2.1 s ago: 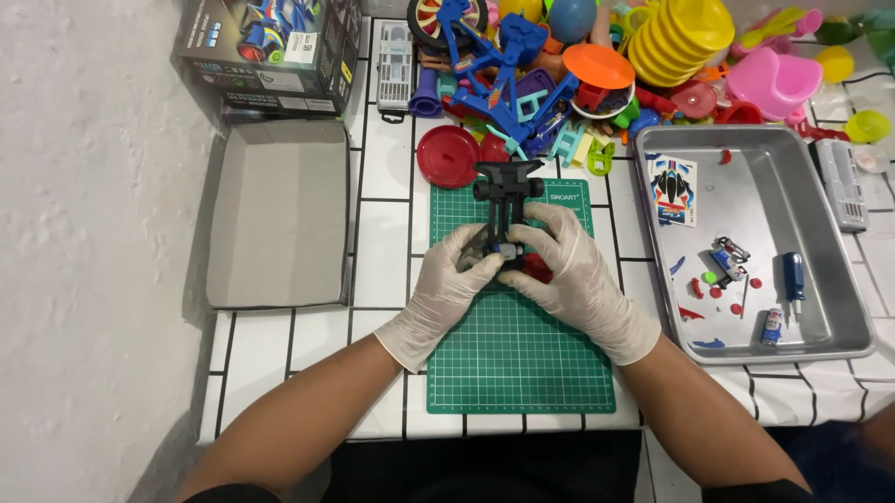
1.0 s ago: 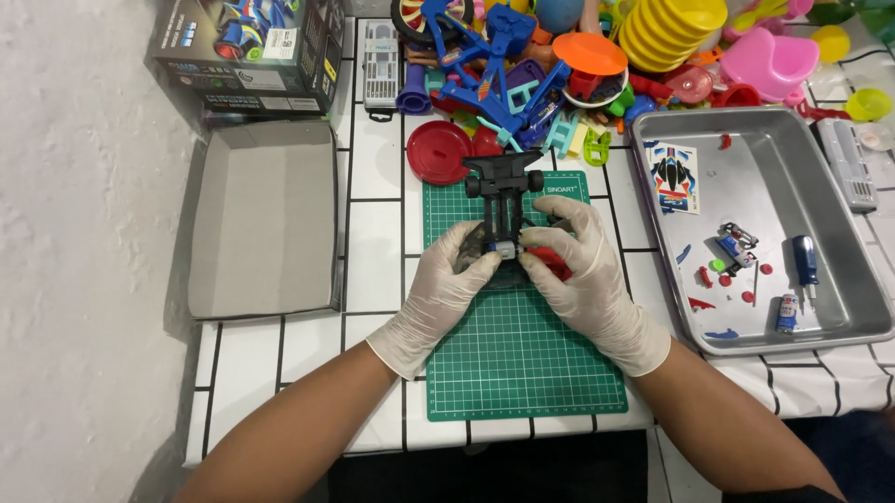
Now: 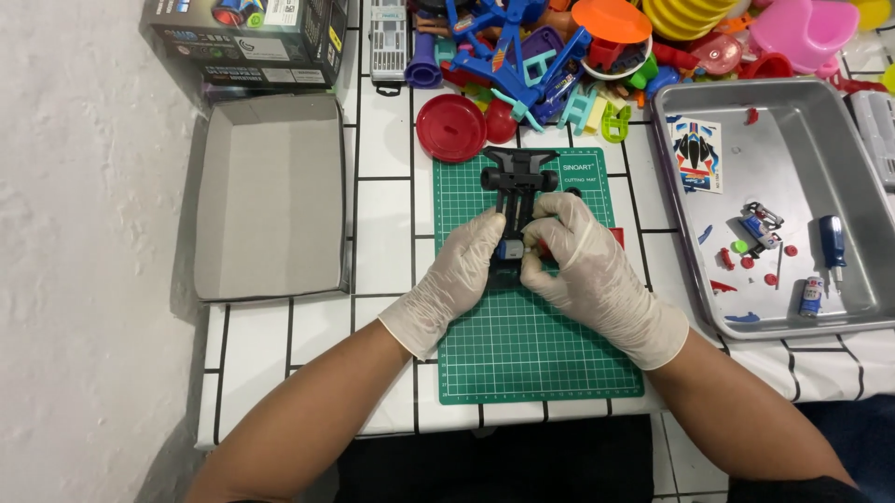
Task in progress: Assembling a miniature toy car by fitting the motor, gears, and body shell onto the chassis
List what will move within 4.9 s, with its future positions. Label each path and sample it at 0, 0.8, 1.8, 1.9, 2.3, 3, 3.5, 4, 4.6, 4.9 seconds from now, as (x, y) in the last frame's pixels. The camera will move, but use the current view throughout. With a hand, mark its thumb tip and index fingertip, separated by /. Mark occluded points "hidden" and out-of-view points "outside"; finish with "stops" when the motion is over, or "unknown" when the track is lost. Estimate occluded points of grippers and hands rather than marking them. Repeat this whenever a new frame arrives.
black toy car chassis: (515, 215) (510, 213) (521, 209) (522, 203) (522, 199) (535, 229) (535, 235) (535, 238) (525, 235) (524, 233)
blue and white AA battery: (811, 295) (811, 295) (811, 295) (811, 295) (811, 295) (811, 295) (811, 295) (811, 295) (811, 295) (822, 279)
left hand: (505, 221)/(528, 206) (503, 209)/(527, 206) (529, 253)/(531, 206) (529, 252)/(529, 211) (527, 230)/(532, 202) (540, 260)/(536, 201) (543, 268)/(540, 207) (530, 245)/(543, 215) (517, 238)/(528, 216) (522, 237)/(531, 215)
right hand: (531, 250)/(532, 243) (529, 253)/(527, 237) (516, 247)/(547, 211) (519, 245)/(553, 210) (510, 239)/(526, 190) (550, 205)/(551, 165) (549, 211)/(553, 178) (551, 216)/(550, 193) (598, 210)/(608, 224) (773, 245)/(766, 240)

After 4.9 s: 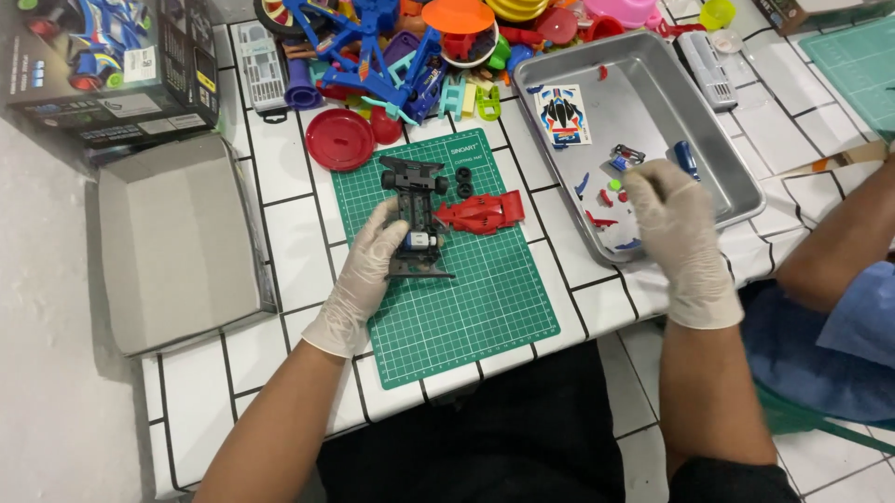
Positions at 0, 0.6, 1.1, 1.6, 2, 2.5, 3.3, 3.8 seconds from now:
blue and white AA battery: (676, 197) (685, 169) (451, 170) (438, 191) (443, 193) (443, 185) (409, 199) (401, 199)
left hand: (412, 222)/(419, 201) (390, 216)/(413, 197) (377, 214)/(402, 191) (392, 216)/(414, 188) (390, 215)/(412, 182) (393, 221)/(415, 185) (390, 216)/(411, 192) (403, 221)/(408, 188)
right hand: (631, 178)/(626, 175) (684, 184)/(686, 156) (457, 173)/(455, 138) (438, 205)/(450, 169) (438, 203)/(449, 177) (441, 192)/(445, 159) (412, 213)/(422, 204) (410, 217)/(410, 206)

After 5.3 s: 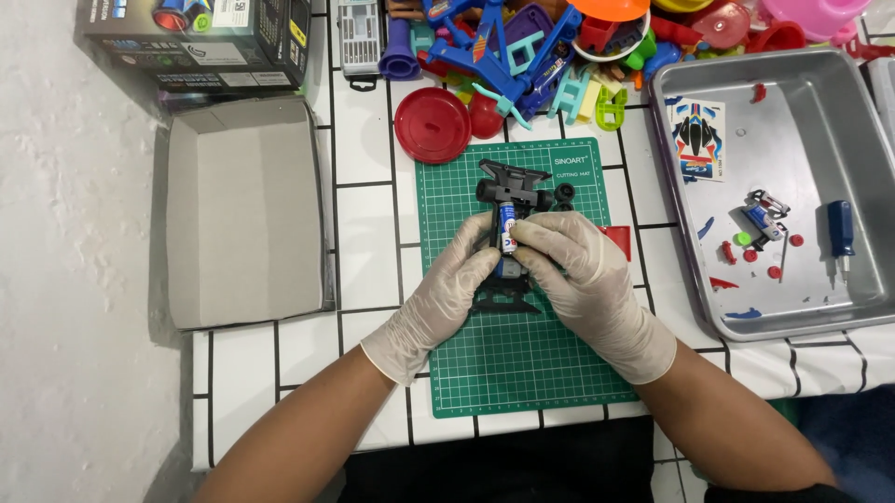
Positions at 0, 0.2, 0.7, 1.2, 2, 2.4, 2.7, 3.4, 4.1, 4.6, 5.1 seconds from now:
black toy car chassis: (509, 238) (509, 237) (508, 234) (506, 233) (511, 237) (509, 247) (513, 251) (512, 258) (513, 251) stops
blue and white AA battery: (506, 228) (505, 228) (504, 223) (500, 220) (505, 227) (500, 235) (504, 240) (506, 246) (504, 238) stops
blue and white AA battery: (759, 221) (759, 221) (759, 221) (759, 221) (759, 221) (759, 221) (759, 221) (759, 221) (757, 215) (681, 226) (560, 261)
left hand: (501, 252)/(516, 219) (497, 249)/(512, 217) (494, 246)/(511, 215) (493, 243)/(508, 212) (498, 250)/(520, 223) (509, 251)/(520, 231) (516, 256)/(521, 236) (520, 263)/(528, 242) (511, 254)/(521, 233) (514, 254)/(521, 228) (519, 255)/(524, 227)
right hand: (513, 246)/(510, 220) (511, 247)/(510, 221) (510, 243)/(509, 223) (505, 240)/(506, 220) (519, 239)/(509, 227) (544, 241)/(527, 234) (548, 232)/(564, 198) (574, 241)/(583, 213) (765, 226)/(773, 218) (687, 237)/(695, 213) (558, 262)/(583, 236)

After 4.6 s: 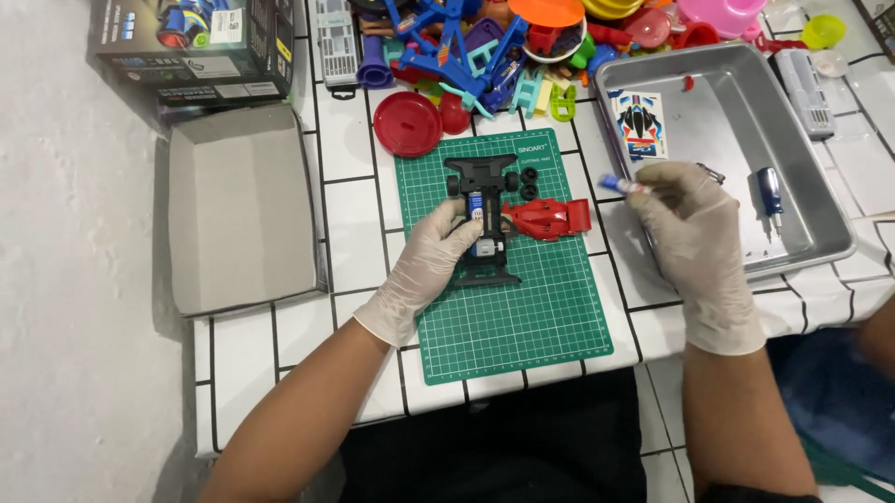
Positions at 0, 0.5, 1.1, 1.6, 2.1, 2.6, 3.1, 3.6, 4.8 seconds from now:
blue and white AA battery: (475, 210) (477, 211) (479, 215) (479, 218) (477, 230) (478, 228) (478, 226) (476, 226) (473, 213)
blue and white AA battery: (624, 186) (524, 222) (494, 218) (493, 221) (491, 229) (491, 227) (492, 225) (491, 225) (486, 213)
left hand: (484, 221)/(489, 202) (489, 224)/(492, 201) (491, 228)/(495, 203) (497, 232)/(499, 208) (503, 245)/(497, 224) (504, 242)/(500, 230) (507, 243)/(503, 231) (509, 241)/(505, 226) (491, 223)/(489, 205)
right hand: (630, 196)/(635, 174) (523, 224)/(542, 199) (493, 214)/(502, 194) (491, 221)/(507, 194) (494, 214)/(503, 177) (489, 210)/(495, 192) (486, 209)/(495, 195) (489, 206)/(496, 193) (480, 222)/(488, 206)

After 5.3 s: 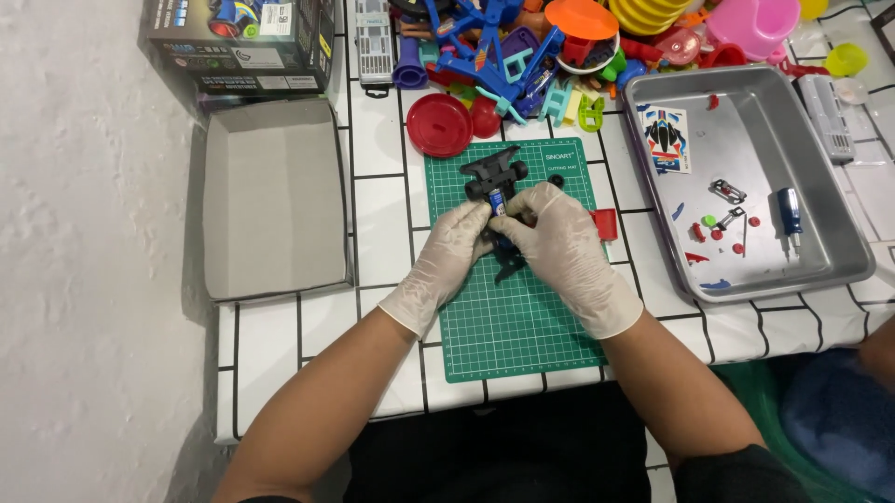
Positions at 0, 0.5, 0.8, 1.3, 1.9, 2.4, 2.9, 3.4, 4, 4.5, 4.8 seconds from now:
black toy car chassis: (503, 212) (512, 215) (515, 213) (517, 209) (519, 209) (507, 224) (520, 248) (530, 253) stops
blue and white AA battery: (496, 204) (526, 199) (709, 177) (769, 220) (774, 225) (779, 230) stops
blue and white AA battery: (542, 216) (562, 217) (736, 234) hidden hidden (789, 257) stops
small green gear: (708, 221) (708, 221) (708, 221) (708, 221) (715, 215) (710, 271) (570, 281) stops
small black wheel: hidden hidden (553, 197) (553, 197) (553, 197) (553, 197) (553, 197) (553, 197) (547, 187) (540, 174) (500, 189)
thin metal axle: (745, 236) (745, 236) (745, 236) (745, 236) (745, 236) (745, 236) (745, 236) hidden hidden hidden (552, 212)
left hand: (490, 205)/(502, 203) (496, 200)/(504, 197) (485, 203)/(498, 202) (485, 205)/(500, 197) (489, 209)/(499, 200) (478, 215)/(483, 230) (482, 238)/(473, 226) (565, 201)/(550, 184) (541, 184)/(559, 185) (543, 180)/(545, 167) (497, 188)/(501, 182)
right hand: (493, 224)/(507, 211) (524, 218)/(526, 212) (713, 194)/(700, 166) (780, 232)/(788, 222) (712, 223)/(718, 220) (703, 275)/(710, 261) (562, 287)/(560, 275) (753, 238)/(753, 244) (746, 240)/(767, 241) (700, 205)/(704, 193) (553, 215)/(545, 206)

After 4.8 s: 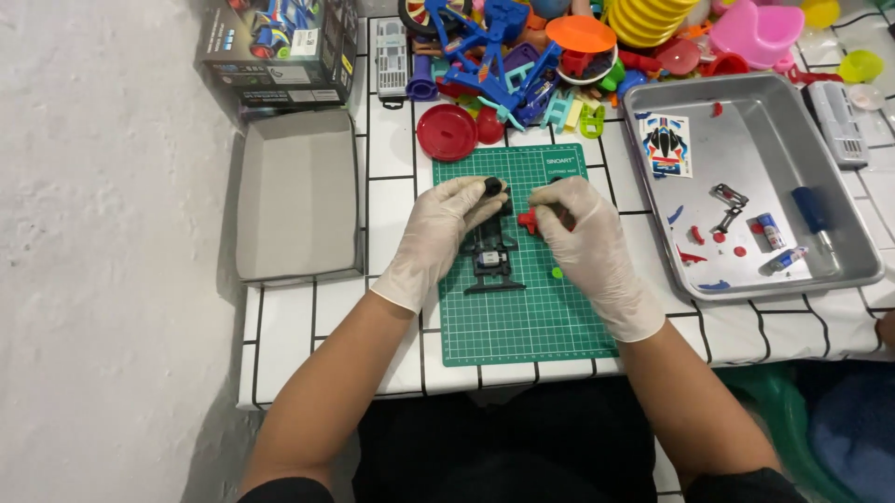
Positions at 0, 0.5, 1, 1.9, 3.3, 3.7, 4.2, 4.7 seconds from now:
small black wheel: (492, 186) (488, 202) (490, 202) (503, 205) (546, 240) (546, 297) (540, 301) (527, 285)
thin metal axle: (538, 207) (503, 204) (504, 211) (515, 211) (531, 227) (536, 279) (531, 281) (518, 263)
left hand: (488, 184)/(494, 180) (487, 199)/(490, 199) (490, 201)/(490, 199) (505, 209)/(499, 196) (458, 263)/(441, 234) (500, 274)/(493, 213) stops
right hand: (540, 210)/(531, 201) (514, 215)/(510, 210) (513, 219)/(511, 212) (518, 215)/(512, 206) (545, 241)/(534, 232) (546, 303)/(542, 283) (542, 302)/(536, 287) (531, 287)/(528, 275)

